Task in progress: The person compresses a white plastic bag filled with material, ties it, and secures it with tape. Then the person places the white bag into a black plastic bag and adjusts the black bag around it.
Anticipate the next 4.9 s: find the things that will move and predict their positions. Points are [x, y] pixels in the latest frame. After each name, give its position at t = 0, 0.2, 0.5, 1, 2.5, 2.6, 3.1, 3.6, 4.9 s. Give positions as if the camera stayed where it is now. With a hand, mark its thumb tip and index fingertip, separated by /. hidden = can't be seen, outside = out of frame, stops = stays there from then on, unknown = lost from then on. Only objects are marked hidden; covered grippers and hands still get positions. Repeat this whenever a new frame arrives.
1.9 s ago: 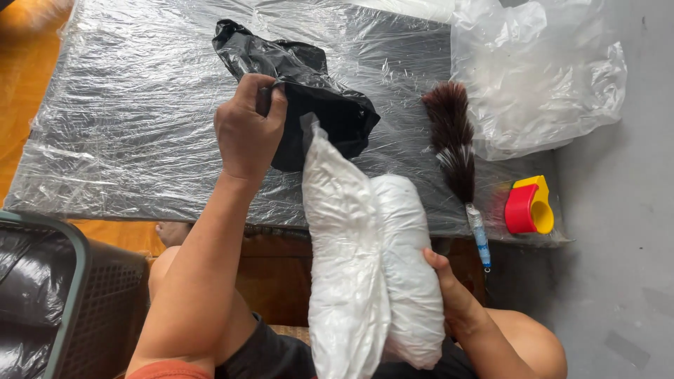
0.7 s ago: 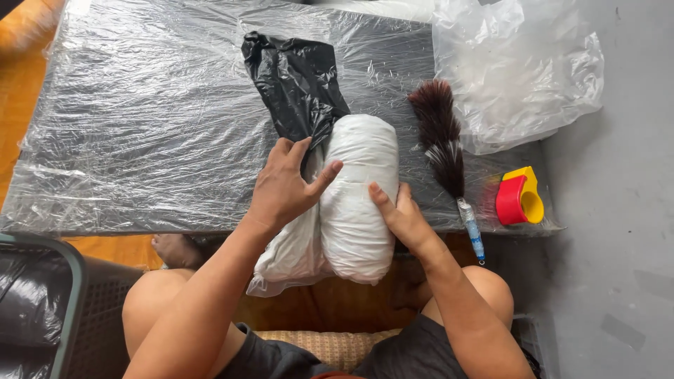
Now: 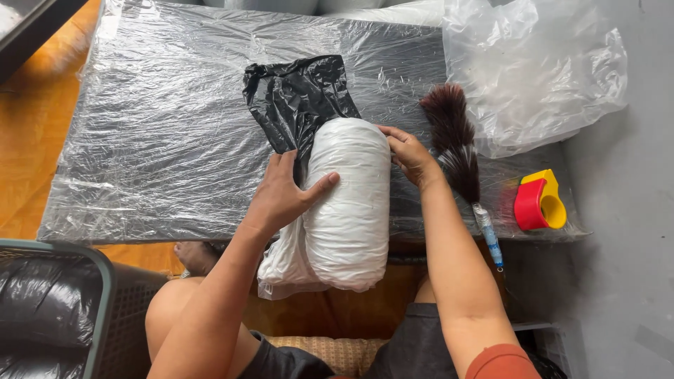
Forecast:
black plastic bag: [300, 101] [306, 101] [307, 102] [316, 106] [342, 113] [342, 114] [344, 115] [350, 116] [360, 120]
bundle of filled white plastic bags: [334, 207] [333, 206] [331, 206] [331, 211] [342, 213] [342, 214] [343, 215] [344, 216] [357, 226]
left hand: [339, 178]/[296, 156] [336, 177]/[294, 157] [332, 178]/[290, 155] [336, 181]/[298, 155] [348, 176]/[325, 160] [349, 177]/[325, 160] [347, 174]/[314, 156] [347, 193]/[302, 165] [361, 192]/[344, 188]
right hand: [382, 144]/[374, 128] [371, 137]/[367, 134] [381, 126]/[378, 118] [381, 123]/[386, 107] [406, 172]/[408, 164] [405, 173]/[412, 155] [398, 180]/[410, 161] [394, 184]/[405, 174] [414, 178]/[418, 191]

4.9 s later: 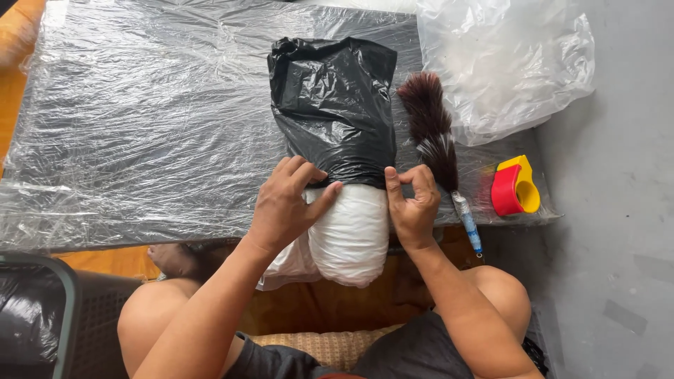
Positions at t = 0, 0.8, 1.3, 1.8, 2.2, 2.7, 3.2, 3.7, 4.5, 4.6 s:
bundle of filled white plastic bags: [335, 219] [333, 207] [341, 201] [344, 218] [344, 218] [337, 206] [329, 208] [336, 218] stops
left hand: [338, 184]/[320, 180] [334, 211]/[290, 166] [343, 206]/[297, 148] [343, 212]/[331, 185] [340, 213]/[295, 170] [321, 192]/[292, 175] [322, 192]/[285, 132] [351, 223]/[332, 176] [333, 210]/[292, 158] [334, 206]/[292, 160]
right hand: [391, 168]/[396, 181] [383, 192]/[393, 154] [384, 183]/[400, 150] [383, 189]/[388, 174] [394, 176]/[389, 152] [386, 217]/[392, 154] [366, 209]/[389, 156] [350, 235]/[371, 182] [366, 217]/[387, 167] [370, 212]/[386, 169]

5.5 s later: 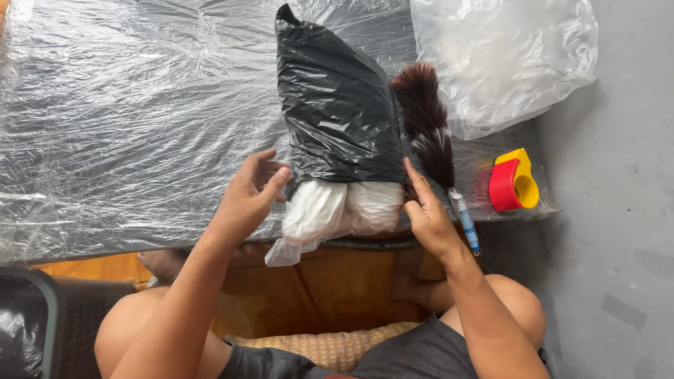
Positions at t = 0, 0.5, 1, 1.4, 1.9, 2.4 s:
black plastic bag: [338, 107] [355, 106] [339, 118] [333, 92] [331, 110] [352, 115]
bundle of filled white plastic bags: [341, 208] [360, 210] [363, 213] [380, 185] [372, 209] [359, 204]
left hand: [289, 175]/[275, 153] [322, 196]/[317, 195] [316, 181]/[309, 179] [341, 195]/[308, 137] [350, 231]/[292, 164] [321, 190]/[316, 160]
right hand: [408, 206]/[406, 158] [393, 198]/[397, 178] [378, 212]/[414, 154] [381, 189]/[373, 175] [414, 207]/[428, 147] [392, 193]/[410, 173]

